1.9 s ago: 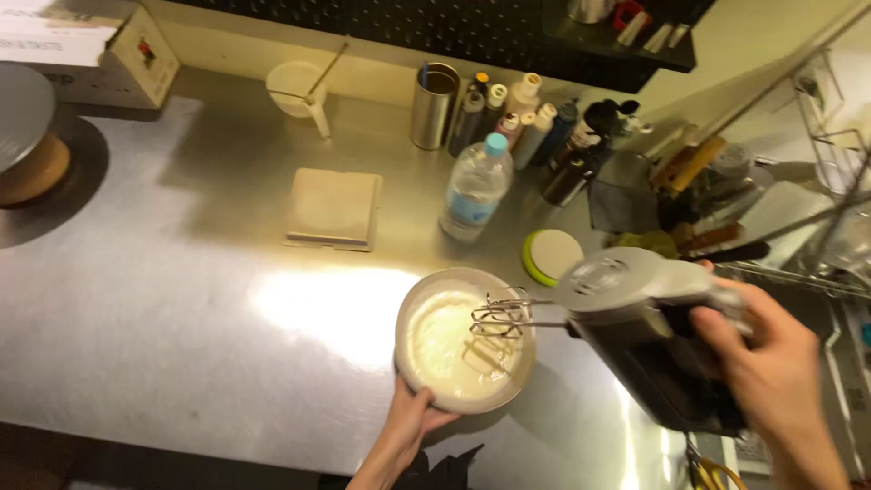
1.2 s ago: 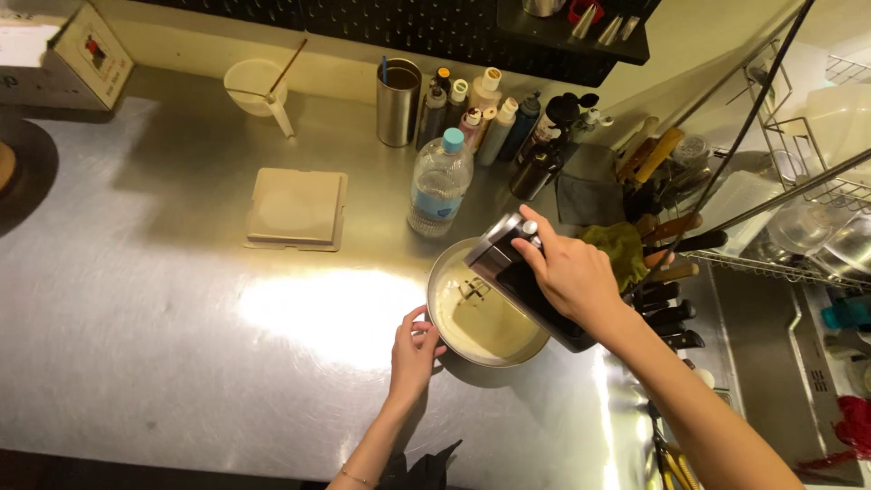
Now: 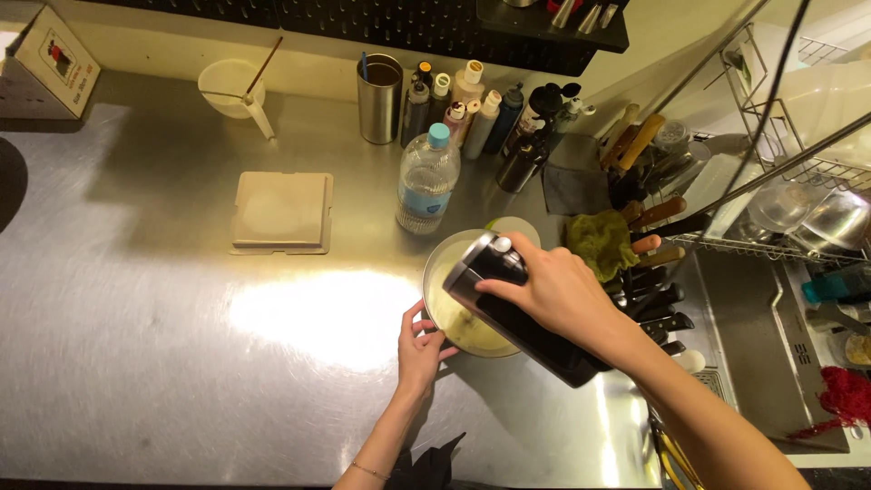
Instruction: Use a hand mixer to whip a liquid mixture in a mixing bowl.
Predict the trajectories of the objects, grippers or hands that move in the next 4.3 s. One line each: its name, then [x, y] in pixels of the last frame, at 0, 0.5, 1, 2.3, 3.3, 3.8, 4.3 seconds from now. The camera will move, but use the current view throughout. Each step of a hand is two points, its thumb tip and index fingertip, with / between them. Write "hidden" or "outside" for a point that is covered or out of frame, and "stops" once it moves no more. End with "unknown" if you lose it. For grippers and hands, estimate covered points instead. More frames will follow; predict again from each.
black and silver hand mixer: [517, 308] [532, 275] [546, 290] [640, 327] [632, 316] [649, 317] [643, 319]
metal mixing bowl: [482, 294] [488, 301] [487, 296] [562, 343] [584, 328] stops
olive green cloth: [599, 242] [599, 242] [599, 242] [599, 242] [569, 211] [390, 319] [357, 357]
left hand: [443, 333]/[422, 301] [457, 345]/[430, 313] [432, 296]/[421, 278] [518, 382]/[495, 344] [560, 224]/[543, 206] [401, 347]/[382, 341] [268, 363]/[272, 368]
right hand: [484, 286]/[497, 243] [506, 243]/[536, 215] [511, 267]/[530, 231] [605, 302]/[622, 264] [609, 319]/[607, 277] [619, 296]/[619, 261] [613, 297]/[617, 266]

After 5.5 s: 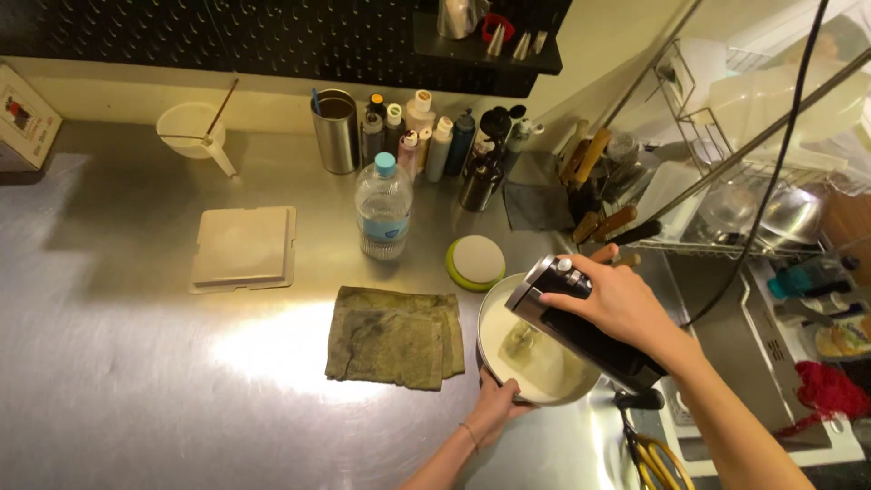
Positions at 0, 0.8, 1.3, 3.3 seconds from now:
black and silver hand mixer: [582, 323] [452, 312] [437, 277] [387, 302]
metal mixing bowl: [539, 340] [393, 334] [400, 305] [351, 294]
left hand: [517, 388]/[498, 364] [363, 368]/[353, 359] [383, 338]/[376, 334] unknown
right hand: [549, 302]/[564, 267] [417, 292]/[427, 250] [401, 249]/[428, 227] [341, 295]/[356, 257]

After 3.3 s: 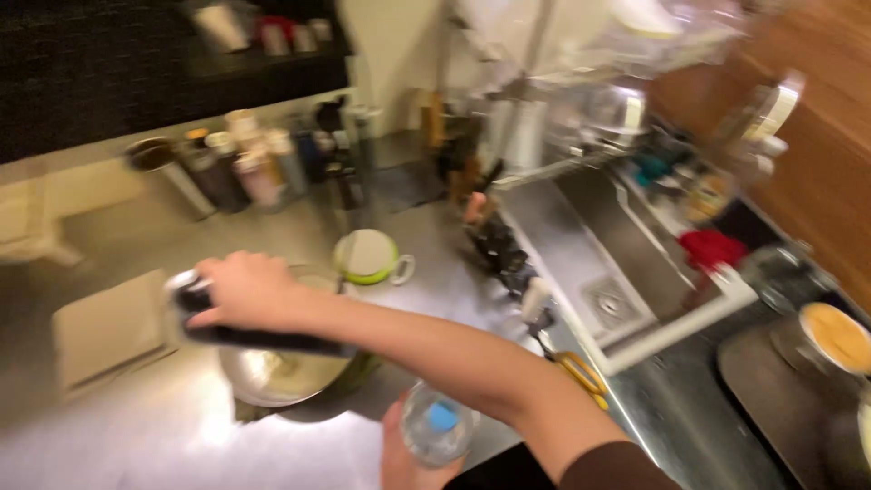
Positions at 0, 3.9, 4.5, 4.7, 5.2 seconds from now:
black and silver hand mixer: [252, 320] [432, 228] [518, 253] [514, 265] [497, 244]

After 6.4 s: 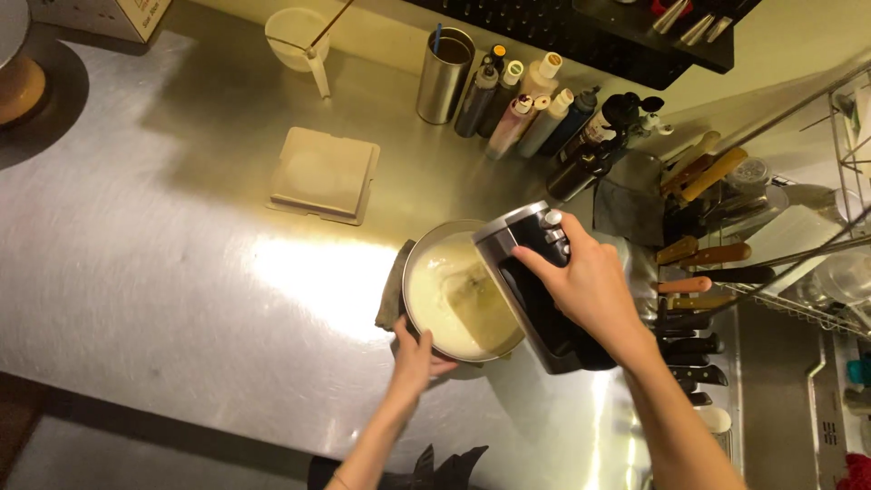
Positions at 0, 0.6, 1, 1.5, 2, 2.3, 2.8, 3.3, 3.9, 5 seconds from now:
black and silver hand mixer: [542, 289] [525, 302] [517, 310] [538, 314] [526, 283] [533, 315] [492, 264] [492, 252] [525, 310] [514, 307]
left hand: [427, 333]/[400, 314] [412, 312]/[402, 307] [449, 350]/[427, 348] [409, 312]/[399, 298] [442, 351]/[416, 338] [453, 361]/[421, 340] [450, 352]/[416, 325] [448, 349]/[413, 319] [449, 354]/[412, 327] [407, 305]/[398, 299]
right hand: [524, 253]/[548, 231] [507, 275]/[526, 232] [498, 285]/[516, 241] [497, 284]/[523, 236] [510, 249]/[533, 220] [511, 286]/[529, 244] [467, 236]/[485, 198] [466, 221]/[485, 176] [499, 283]/[512, 246] [485, 281]/[512, 234]

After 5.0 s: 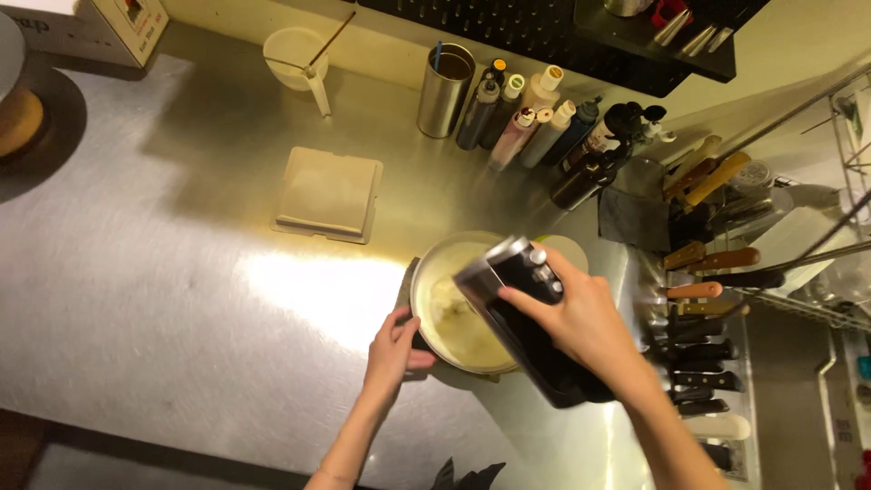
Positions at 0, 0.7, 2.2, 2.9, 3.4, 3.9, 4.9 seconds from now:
black and silver hand mixer: [528, 323] [524, 300] [527, 323] [526, 306] [534, 315] [525, 283] [525, 292]
metal mixing bowl: [474, 304] [467, 296] [468, 300] [476, 301] [475, 308] [473, 278] [474, 280]
left hand: [416, 317]/[406, 311] [459, 360]/[437, 352] [426, 349]/[415, 316] [445, 349]/[421, 322] [462, 366]/[426, 362] [464, 330]/[453, 313] [432, 316]/[410, 297]
right hand: [500, 298]/[524, 249] [505, 269]/[529, 232] [511, 282]/[547, 261] [510, 272]/[533, 246] [518, 273]/[553, 256] [514, 246]/[546, 235] [493, 258]/[530, 232]

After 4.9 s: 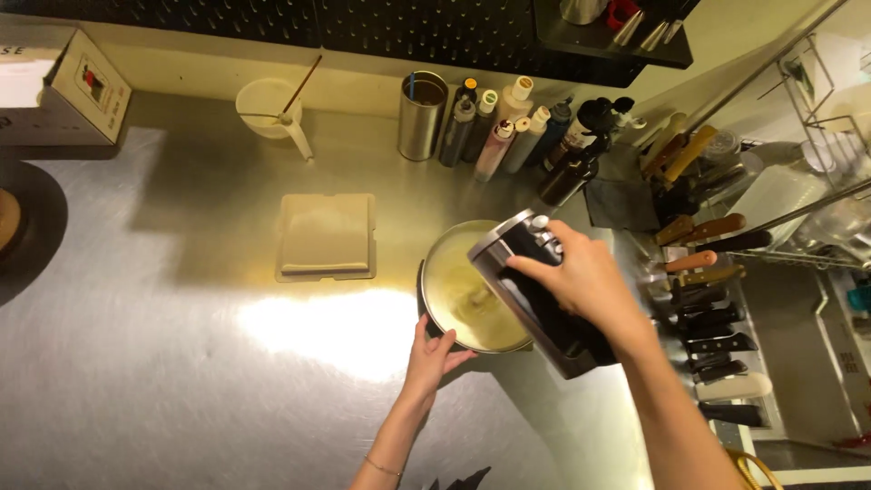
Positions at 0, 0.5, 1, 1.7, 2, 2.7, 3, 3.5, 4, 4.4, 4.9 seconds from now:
black and silver hand mixer: [539, 293] [541, 281] [539, 279] [523, 262] [529, 276] [524, 277] [512, 267] [533, 273] [532, 288] [539, 287] [526, 297]
left hand: [450, 330]/[423, 315] [454, 335]/[430, 316] [453, 332]/[430, 313] [462, 226]/[466, 198] [535, 215]/[547, 194] [526, 209]/[533, 203] [424, 248]/[411, 231] [456, 333]/[428, 314] [456, 334]/[436, 312] stops
right hand: [504, 267]/[532, 235] [520, 245]/[547, 233] [520, 246]/[542, 233] [495, 230]/[530, 205] [511, 229]/[527, 214] [493, 233]/[519, 211] [491, 232]/[519, 209] [514, 241]/[547, 218] [507, 260]/[540, 231] [513, 255]/[548, 237] [499, 269]/[528, 244]

